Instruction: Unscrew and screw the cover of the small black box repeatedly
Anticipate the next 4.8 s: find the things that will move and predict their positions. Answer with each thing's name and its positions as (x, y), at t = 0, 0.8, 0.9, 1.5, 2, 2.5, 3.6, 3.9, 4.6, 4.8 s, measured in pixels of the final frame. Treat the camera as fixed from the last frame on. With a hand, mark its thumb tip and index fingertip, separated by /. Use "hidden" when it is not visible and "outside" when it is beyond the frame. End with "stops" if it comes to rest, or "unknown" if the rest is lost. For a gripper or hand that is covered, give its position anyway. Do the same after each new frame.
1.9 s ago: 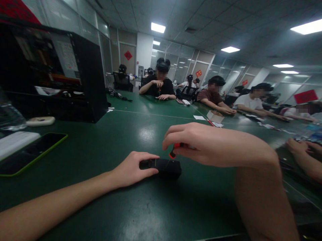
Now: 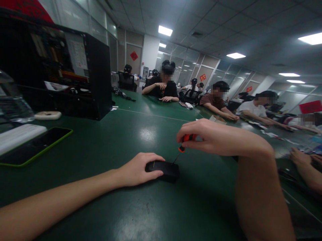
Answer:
orange and black screwdriver: (185, 143) (182, 142) (181, 143) (184, 144) (190, 159) (198, 158) (182, 159) (172, 165) (171, 165) (176, 167)
small black box with green circuit board: (166, 176) (166, 177) (166, 177) (166, 177) (166, 185) (167, 185) (167, 184) (166, 184) (166, 185) (166, 186)
flat black box cover: (163, 167) (162, 167) (162, 167) (163, 168) (160, 173) stops
left hand: (163, 173)/(167, 163) (162, 174)/(166, 163) (161, 174)/(166, 164) (161, 174)/(165, 164) (163, 183)/(168, 167) (168, 181)/(169, 170) (168, 180)/(168, 167) (168, 180)/(169, 168) (167, 180)/(171, 167) (166, 181)/(168, 168)
right hand: (185, 145)/(181, 147) (179, 142)/(174, 142) (182, 143)/(173, 143) (183, 143)/(175, 144) (187, 154)/(197, 157) (196, 148)/(204, 159) (180, 166)/(182, 159) (172, 170)/(170, 163) (171, 171)/(167, 167) (173, 172)/(174, 168)

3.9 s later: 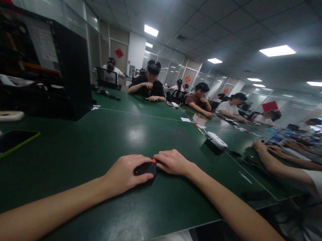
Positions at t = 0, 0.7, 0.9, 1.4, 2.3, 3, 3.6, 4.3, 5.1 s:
small black box with green circuit board: (149, 179) (149, 181) (148, 182) (146, 181) (142, 175) (137, 171) (207, 147) (214, 147) (235, 169)
flat black box cover: (145, 169) (146, 170) (145, 171) (144, 166) (140, 158) (127, 144) (135, 152) (138, 156) (164, 171)
left hand: (151, 176)/(152, 164) (150, 176)/(154, 163) (149, 177)/(152, 165) (149, 172)/(150, 162) (147, 161)/(149, 154) (126, 139)/(135, 139) (136, 146)/(144, 149) (138, 150)/(146, 151) (146, 169)/(148, 158)
right hand: (155, 166)/(154, 159) (155, 167)/(152, 163) (156, 168)/(158, 164) (154, 167)/(157, 166) (151, 165)/(153, 164) (144, 173)/(143, 157) (206, 151)/(205, 139) (214, 151)/(213, 145) (174, 179)/(164, 169)

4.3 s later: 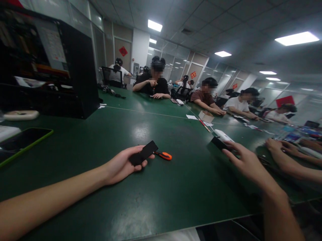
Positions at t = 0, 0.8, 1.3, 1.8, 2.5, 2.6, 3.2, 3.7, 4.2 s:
small black box with green circuit board: (222, 145) (245, 168) stops
flat black box cover: (144, 153) (170, 169) (243, 159) stops
left hand: (144, 147)/(152, 149) (152, 167)/(154, 156) (154, 164)/(156, 158) (154, 164)/(156, 160) (153, 165)/(156, 162) (153, 165)/(156, 162) (153, 165)/(156, 164) stops
right hand: (222, 150)/(221, 143) (180, 177)/(170, 166) (249, 162)/(245, 157) (248, 163)/(245, 160) (245, 164)/(240, 157) (245, 164)/(241, 157) (245, 162)/(237, 154) (238, 152)/(236, 155) (237, 151)/(238, 156)

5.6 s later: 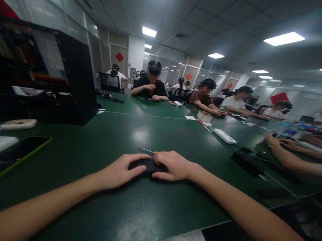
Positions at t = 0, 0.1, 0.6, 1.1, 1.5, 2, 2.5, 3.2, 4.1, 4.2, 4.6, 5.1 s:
orange and black screwdriver: (155, 153) (155, 153) (155, 153) (155, 153) (160, 152) (178, 137) (180, 140) (173, 136) (165, 131) (169, 131) stops
left hand: (146, 168)/(152, 158) (146, 169)/(152, 158) (143, 170)/(151, 157) (143, 174)/(152, 161) (149, 172)/(153, 161) stops
right hand: (154, 178)/(156, 166) (156, 177)/(157, 166) (158, 166)/(153, 161) (158, 164)/(151, 160) (161, 157)/(157, 151) (180, 135)/(182, 125) (185, 141)/(192, 132) (166, 148)/(179, 124) (157, 145)/(163, 118) (159, 142)/(167, 119) (161, 146)/(170, 119) (161, 145)/(171, 119)

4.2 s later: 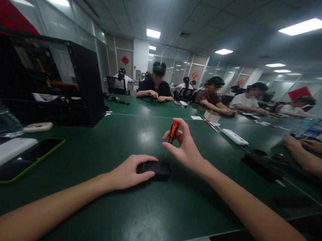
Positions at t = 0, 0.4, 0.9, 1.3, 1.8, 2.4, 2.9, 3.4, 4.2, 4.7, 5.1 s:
orange and black screwdriver: (173, 133) (174, 133) (174, 135) (171, 144) (167, 143) (165, 143) (168, 145) (186, 150) (187, 150) (175, 165) (173, 162)
left hand: (154, 173)/(159, 161) (153, 173)/(159, 161) (154, 173)/(159, 161) (154, 178)/(159, 164) (154, 178)/(158, 164) (154, 178)/(158, 164) (148, 179)/(156, 166) (153, 175)/(158, 166) stops
right hand: (163, 144)/(172, 120) (166, 147)/(174, 120) (166, 147)/(175, 120) (161, 158)/(177, 129) (159, 158)/(171, 129) (159, 161)/(169, 127) (162, 156)/(171, 132) (180, 145)/(187, 142) (182, 142)/(187, 145) (172, 162)/(178, 163) (170, 166)/(177, 160)

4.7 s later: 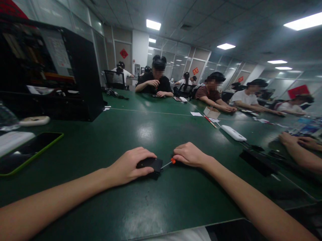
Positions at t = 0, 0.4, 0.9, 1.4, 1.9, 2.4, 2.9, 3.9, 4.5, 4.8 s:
orange and black screwdriver: (175, 160) (173, 158) (167, 159) (166, 158) (163, 157) (162, 157) (160, 155) (162, 156) (167, 148) (159, 152)
small black box with green circuit board: (153, 175) (153, 175) (154, 174) (154, 176) (153, 176) (153, 176) (153, 174) (153, 173) (144, 165) (144, 165)
flat black box cover: (150, 164) (150, 164) (151, 163) (151, 164) (150, 164) (150, 164) (150, 161) (150, 162) (135, 138) (133, 137)
left hand: (153, 169)/(157, 160) (153, 169)/(156, 160) (153, 168)/(157, 159) (152, 169)/(157, 159) (152, 169)/(157, 159) (151, 168)/(157, 158) (150, 167)/(153, 157) (149, 167)/(154, 156) (135, 129)/(142, 138) (137, 132)/(140, 137)
right hand: (172, 157)/(177, 158) (170, 161)/(176, 155) (165, 165)/(170, 159) (165, 162)/(166, 158) (163, 161)/(164, 156) (161, 161)/(158, 159) (162, 158)/(161, 156) (162, 160)/(160, 156) (167, 152)/(162, 146) (160, 157)/(157, 151)

